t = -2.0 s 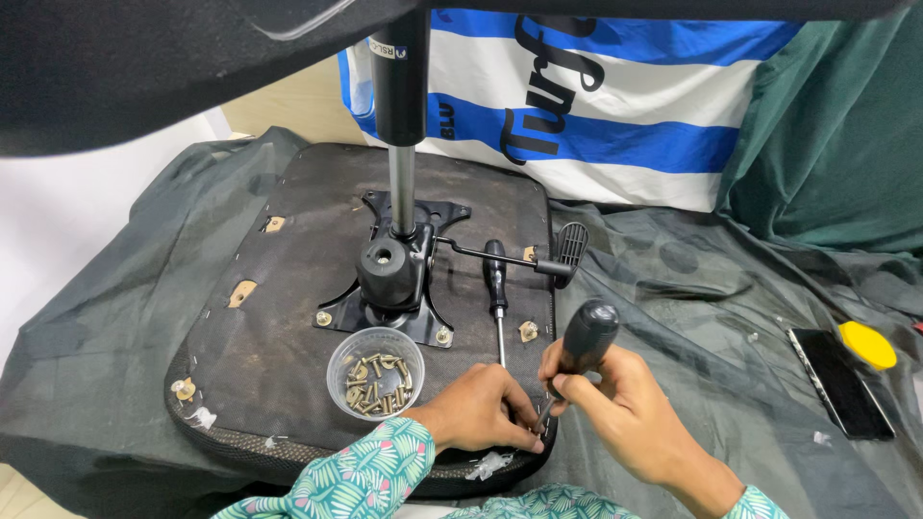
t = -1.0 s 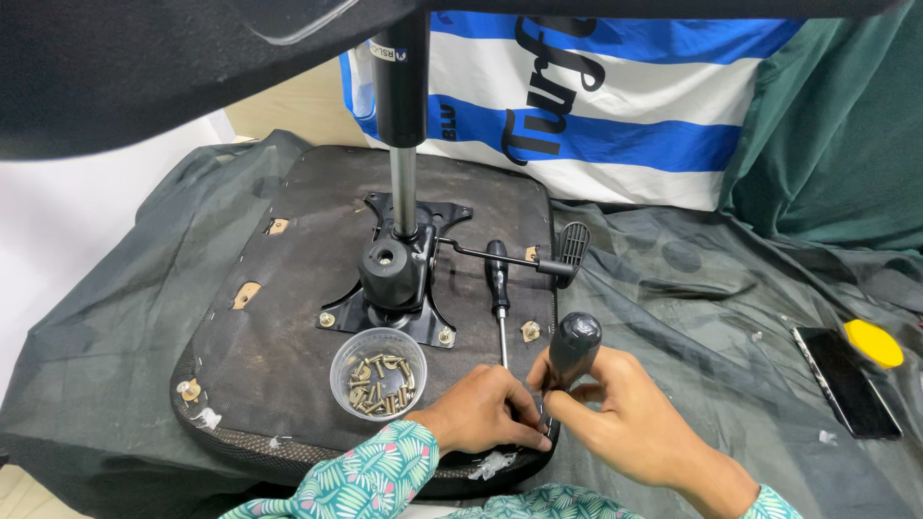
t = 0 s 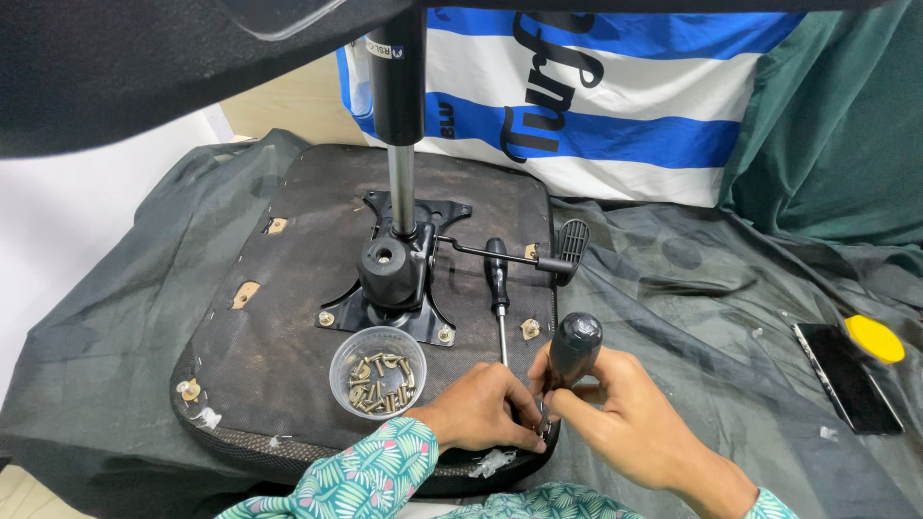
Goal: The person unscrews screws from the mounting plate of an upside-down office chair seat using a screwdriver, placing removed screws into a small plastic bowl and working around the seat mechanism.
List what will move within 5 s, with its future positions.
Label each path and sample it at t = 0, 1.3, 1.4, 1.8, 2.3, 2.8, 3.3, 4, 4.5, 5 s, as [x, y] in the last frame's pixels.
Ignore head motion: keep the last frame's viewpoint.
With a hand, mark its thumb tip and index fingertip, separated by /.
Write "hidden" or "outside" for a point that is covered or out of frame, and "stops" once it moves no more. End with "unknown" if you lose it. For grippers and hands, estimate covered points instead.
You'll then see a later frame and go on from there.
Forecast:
large black-handled screwdriver: [571, 358] [562, 359] [562, 365] [571, 339] [554, 382] [555, 387] [554, 385] [582, 342] [579, 346] [575, 351]
right hand: [556, 400]/[538, 386] [544, 400]/[535, 372] [533, 400]/[536, 375] [556, 362]/[561, 359] [555, 432]/[554, 418] [538, 453]/[540, 418] [538, 447]/[547, 416] [561, 352]/[567, 381] [544, 365]/[552, 370] [550, 389]/[547, 375]

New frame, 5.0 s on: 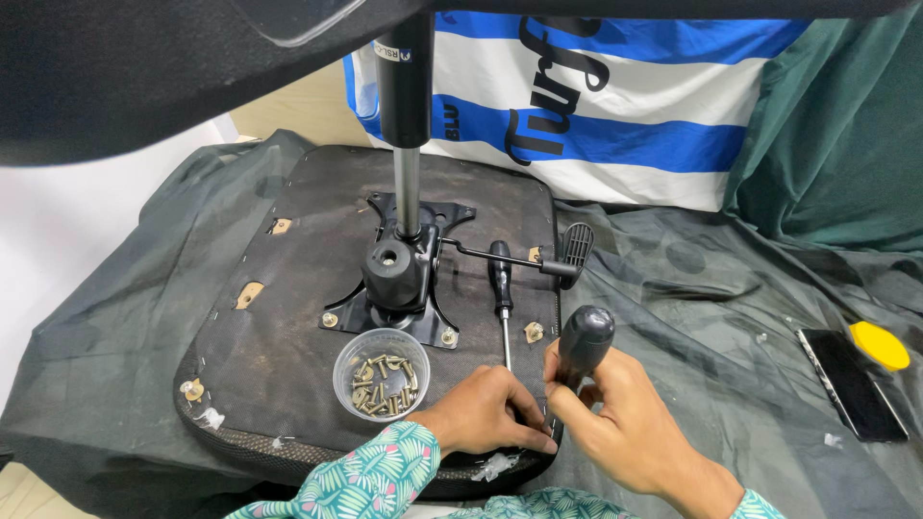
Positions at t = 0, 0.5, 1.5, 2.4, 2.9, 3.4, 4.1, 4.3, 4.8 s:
large black-handled screwdriver: [580, 355] [582, 355] [554, 366] [579, 342] [549, 391] [547, 393] [571, 359] [590, 329] [592, 353]
right hand: [555, 392]/[552, 379] [556, 395]/[552, 373] [536, 409]/[537, 383] [558, 378]/[555, 351] [551, 434]/[530, 413] [546, 444]/[529, 422] [571, 385]/[556, 387] [569, 359]/[566, 354] [563, 383]/[559, 370]

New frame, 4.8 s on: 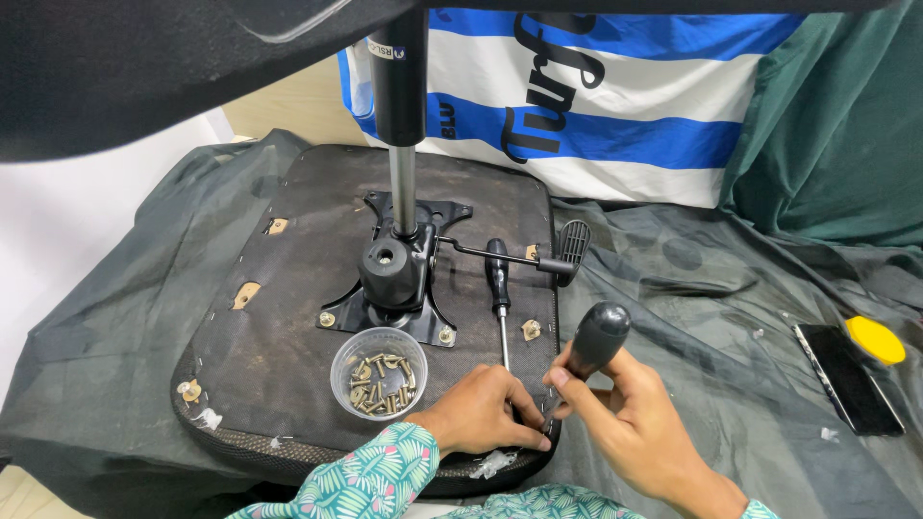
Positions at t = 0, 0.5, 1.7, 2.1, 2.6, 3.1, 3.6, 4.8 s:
large black-handled screwdriver: [588, 350] [577, 378] [550, 395] [549, 394] [560, 342] [579, 342] [583, 366] [565, 377]
right hand: [560, 381]/[556, 367] [544, 415]/[544, 387] [546, 442]/[529, 413] [548, 443]/[531, 416] [548, 373]/[547, 365] [556, 372]/[554, 355] [541, 392]/[552, 381] [555, 415]/[562, 407]

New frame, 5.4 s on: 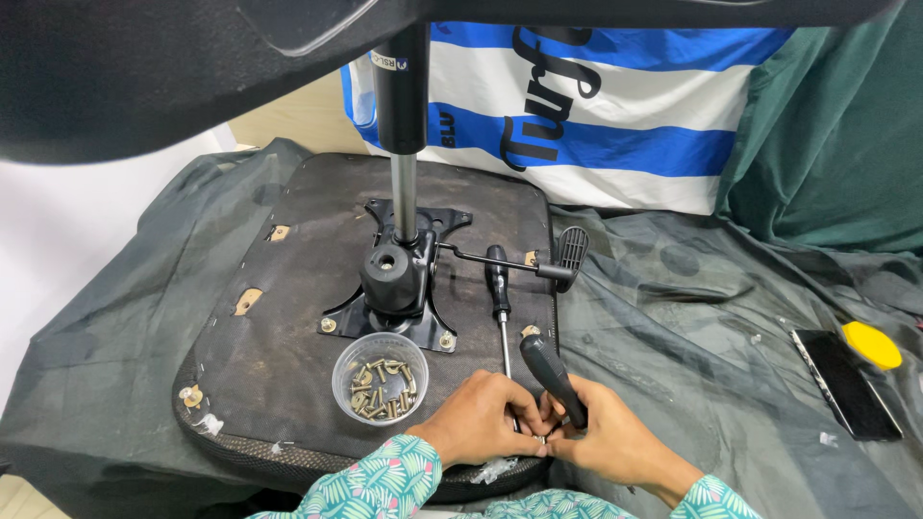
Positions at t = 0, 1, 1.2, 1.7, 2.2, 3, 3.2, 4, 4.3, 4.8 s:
large black-handled screwdriver: [560, 388] [560, 379] [586, 348] [598, 356] [618, 298] [602, 271] [600, 267] [582, 268] [601, 243] [510, 258]
left hand: [540, 452]/[536, 431] [534, 452]/[541, 431] [541, 450]/[541, 431] [542, 450]/[540, 432] [538, 363]/[537, 348] [541, 332]/[538, 324] [541, 339]/[535, 326] [547, 333]/[532, 329] [536, 337]/[524, 327] [455, 337]/[451, 319]
right hand: [547, 451]/[556, 418] [554, 404]/[552, 413] [564, 373]/[562, 373] [566, 376]/[564, 372] [584, 309]/[585, 303] [571, 276]/[574, 272] [567, 280]/[567, 273] [538, 282]/[563, 279] [560, 256]/[567, 257] [477, 278]/[486, 268]

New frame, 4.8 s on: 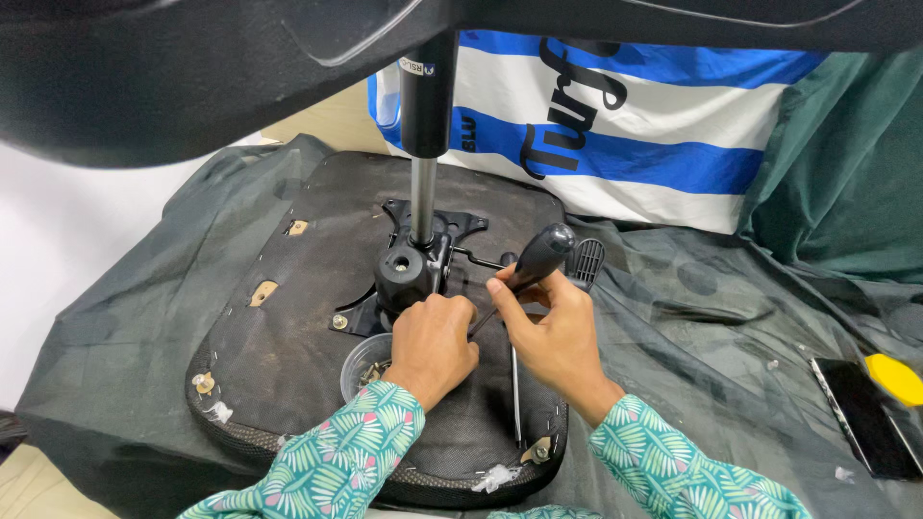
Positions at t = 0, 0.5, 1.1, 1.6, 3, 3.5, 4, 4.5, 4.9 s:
large black-handled screwdriver: [528, 268] [492, 270] [467, 268] [469, 253] [479, 312] [476, 310] stops
left hand: [467, 344]/[464, 325] [464, 343]/[442, 328] [465, 343]/[448, 330] [463, 347]/[445, 333] [460, 343]/[449, 329] [466, 336]/[456, 327] [467, 341]/[462, 330] [462, 338]/[457, 329] [465, 340]/[448, 326]
right hand: [494, 287]/[503, 277] [461, 296]/[470, 282] [440, 304]/[462, 297] [455, 284]/[456, 273] [482, 350]/[480, 347] [477, 348]/[477, 345] [478, 343]/[481, 340] [477, 344]/[475, 339] [471, 340]/[478, 341]

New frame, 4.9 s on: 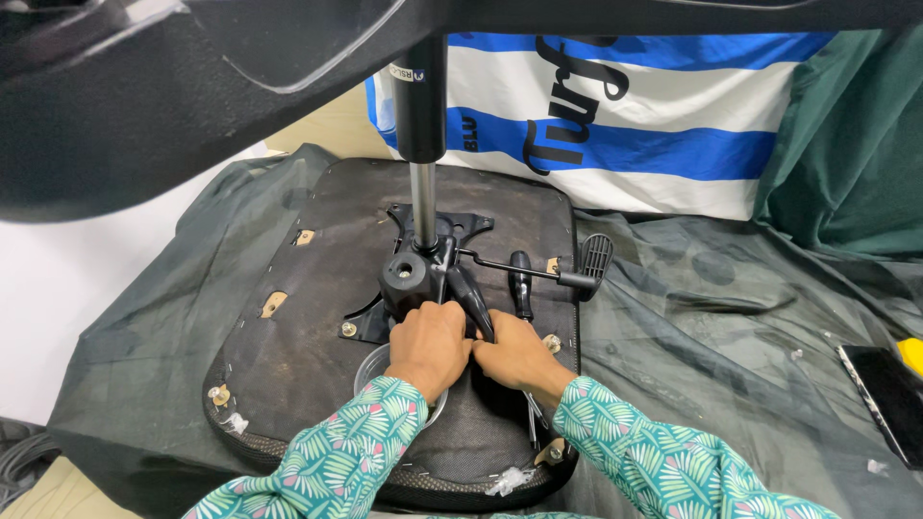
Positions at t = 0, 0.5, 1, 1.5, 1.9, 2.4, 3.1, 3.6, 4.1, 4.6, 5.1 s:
large black-handled screwdriver: [476, 308] [493, 277] [493, 245] [475, 264] [482, 271] [476, 272] [462, 278] [464, 277] [484, 263] [468, 265] [494, 257]
right hand: [477, 342]/[484, 343] [490, 302]/[486, 319] [464, 271]/[473, 261] [453, 293]/[461, 276] [459, 299]/[462, 282] [453, 300]/[457, 282] [444, 308]/[450, 289] [453, 315]/[452, 290] [450, 298]/[469, 278] [437, 300]/[468, 295] [471, 283]/[467, 265]

